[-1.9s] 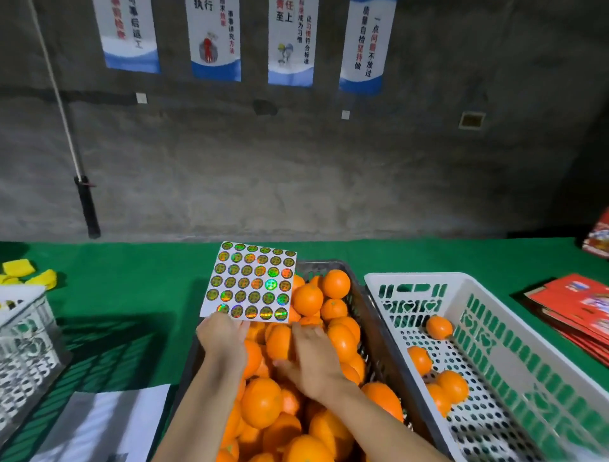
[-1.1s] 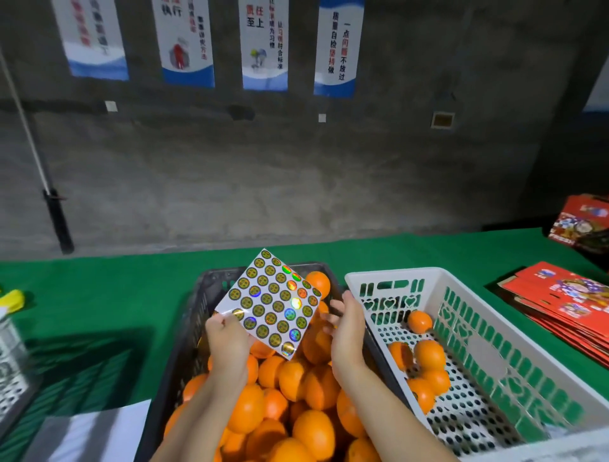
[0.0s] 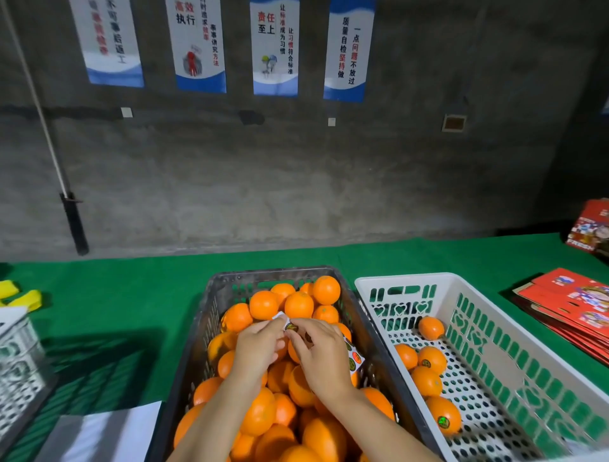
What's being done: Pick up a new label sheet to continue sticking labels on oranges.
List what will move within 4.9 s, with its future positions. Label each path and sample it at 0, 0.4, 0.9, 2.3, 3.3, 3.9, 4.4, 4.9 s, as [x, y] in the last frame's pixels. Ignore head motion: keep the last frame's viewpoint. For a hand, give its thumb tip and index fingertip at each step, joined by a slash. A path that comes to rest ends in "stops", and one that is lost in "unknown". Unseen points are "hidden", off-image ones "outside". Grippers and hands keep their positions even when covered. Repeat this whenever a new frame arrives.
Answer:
sheet of round labels: [319, 341] [320, 344] [239, 311] [240, 323] [249, 322] [271, 325] [274, 328] [269, 334]
orange: hidden hidden hidden [325, 349] [351, 308] [396, 315] [446, 349] [446, 349]
left hand: [284, 313]/[283, 315] [283, 315]/[283, 316] [206, 316]/[213, 319] [220, 332]/[225, 321] [230, 325]/[233, 319] [253, 316]/[256, 315] [257, 314]/[264, 315] [286, 314]/[278, 322]
right hand: [288, 331]/[287, 319] [291, 329]/[289, 327] [310, 317]/[307, 321] [337, 329]/[333, 344] [350, 297]/[361, 301] [396, 312]/[381, 312] [274, 345]/[282, 323] [290, 335]/[290, 315]

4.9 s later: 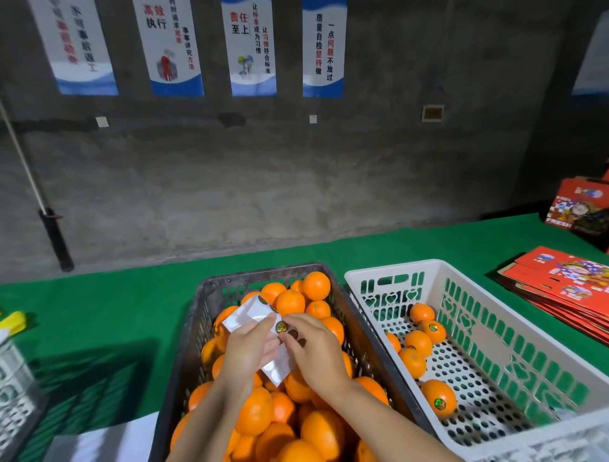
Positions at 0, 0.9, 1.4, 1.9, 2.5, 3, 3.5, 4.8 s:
sheet of round labels: [261, 333] [266, 320] [266, 331] [247, 330] [255, 336] [258, 336] [230, 321] [266, 317]
orange: [298, 385] [298, 385] [298, 385] [298, 385] [298, 385] [298, 377] [304, 318] [514, 419]
left hand: [276, 313]/[269, 321] [281, 314]/[276, 344] [255, 311]/[255, 340] [218, 308]/[227, 319] [229, 310]/[227, 314] [231, 310]/[223, 313] [203, 312]/[207, 310] [280, 333]/[294, 332]
right hand: [281, 333]/[280, 313] [289, 326]/[288, 315] [294, 316]/[289, 321] [301, 361]/[309, 365] [297, 360]/[311, 356] [285, 391]/[310, 369] [300, 309]/[301, 322] [282, 324]/[285, 310]

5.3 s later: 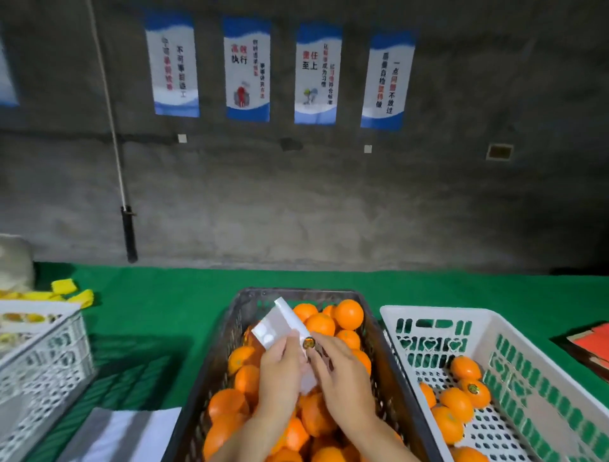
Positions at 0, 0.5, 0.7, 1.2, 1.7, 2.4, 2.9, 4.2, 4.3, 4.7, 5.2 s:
sheet of round labels: [284, 333] [291, 328] [284, 342] [271, 344] [269, 347] [265, 346] [251, 336] [262, 339] [268, 341] [285, 343] [276, 344]
orange: hidden [272, 424] [272, 424] [272, 424] [272, 424] [250, 453] [273, 425] [393, 323] [408, 333] [413, 367] [413, 367]
left hand: [294, 337]/[307, 358] [299, 321]/[303, 339] [283, 319]/[272, 349] [266, 321]/[257, 357] [266, 325]/[264, 358] [250, 320]/[265, 345] [244, 315]/[257, 341] [247, 316]/[264, 343] [261, 318]/[275, 349] [283, 325]/[279, 349] [299, 332]/[303, 349]
right hand: [310, 352]/[307, 333] [309, 342]/[309, 342] [310, 345]/[308, 347] [266, 437]/[264, 436] [254, 443]/[263, 416] outside/[249, 429] outside/[292, 435] [408, 327]/[391, 323] [424, 337]/[403, 335] [343, 329]/[337, 329] [307, 350]/[304, 337]

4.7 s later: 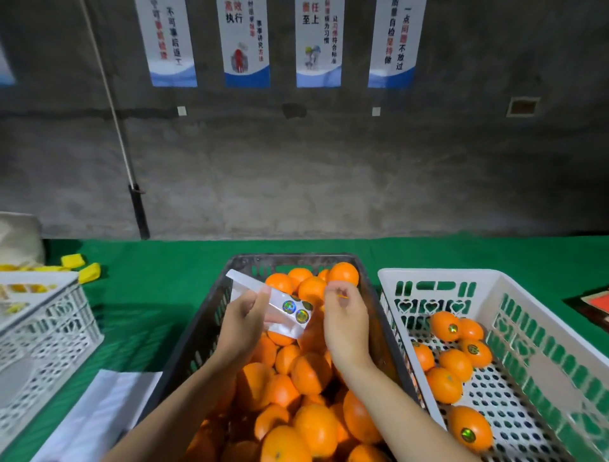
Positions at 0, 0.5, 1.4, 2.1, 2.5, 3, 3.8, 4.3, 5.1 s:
sheet of round labels: [271, 305] [260, 306] [242, 281] [247, 293] [238, 299] [232, 292] [256, 299] [267, 301] [292, 336]
orange: [310, 372] [310, 372] [310, 372] [310, 372] [307, 376] [312, 311] [484, 409] stops
left hand: [266, 286]/[267, 312] [284, 293]/[289, 310] [252, 279]/[244, 310] [270, 290]/[257, 322] [267, 293]/[259, 322] [256, 286]/[252, 321] [269, 287]/[284, 313] [276, 286]/[281, 330] [294, 303]/[296, 299]
right hand: [330, 290]/[324, 289] [292, 310]/[290, 298] [302, 348]/[309, 350] [319, 349]/[326, 348] [319, 394]/[298, 349] [293, 306]/[312, 310] [305, 307]/[301, 315] [309, 298]/[301, 303] [306, 294]/[295, 306]

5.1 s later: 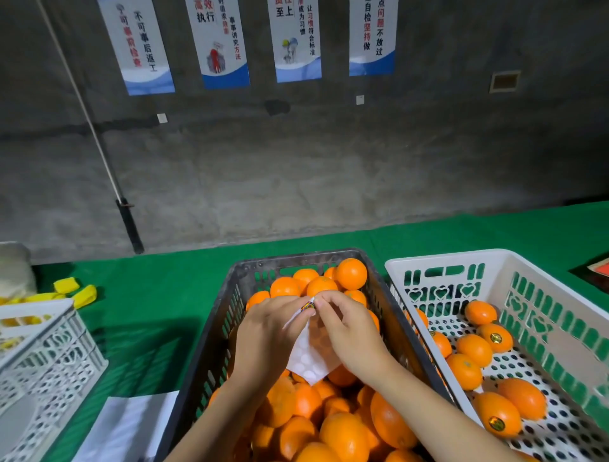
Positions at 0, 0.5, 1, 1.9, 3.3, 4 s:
sheet of round labels: [309, 345] [308, 333] [309, 337] [318, 324] [325, 332] [315, 355]
orange: [276, 401] [276, 401] [276, 401] [276, 401] [279, 395] [286, 304]
left hand: [307, 309]/[309, 304] [307, 309]/[306, 309] [305, 310]/[303, 317] [289, 293]/[291, 302] [295, 418]/[297, 372] [303, 300]/[296, 289]
right hand: [319, 299]/[309, 312] [317, 304]/[308, 314] [317, 305]/[305, 315] [338, 294]/[333, 304] [331, 302]/[328, 289] [317, 308]/[340, 326]

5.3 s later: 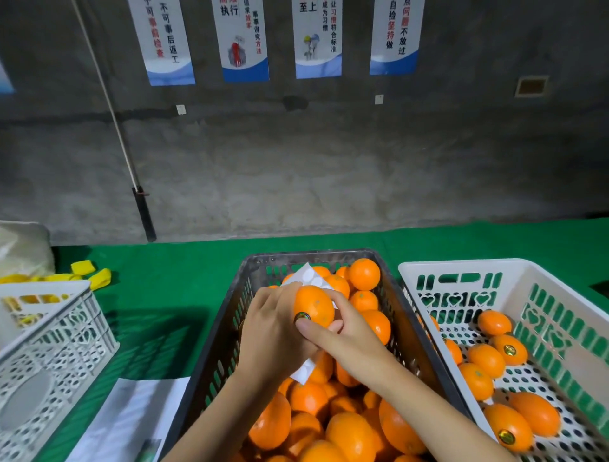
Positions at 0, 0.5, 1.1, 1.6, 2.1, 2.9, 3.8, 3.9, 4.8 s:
sheet of round labels: [304, 319] [332, 306] [329, 312] [329, 297] [333, 286] [292, 277] [256, 286] [264, 286] [270, 290]
orange: [312, 308] [400, 281] [552, 460] stops
left hand: [337, 315]/[307, 300] [306, 295]/[310, 270] [300, 306]/[305, 308] [302, 294]/[272, 266] [293, 299]/[306, 291] [298, 302]/[308, 292] [252, 282]/[255, 288] [252, 284]/[254, 290] [255, 284]/[261, 288]
right hand: [298, 322]/[305, 290] [412, 271]/[361, 290] [364, 273]/[333, 299] [365, 276]/[358, 270] [381, 280]/[386, 271] [307, 304]/[306, 295] [271, 375]/[291, 377] [264, 377]/[291, 380] [258, 459]/[248, 376]

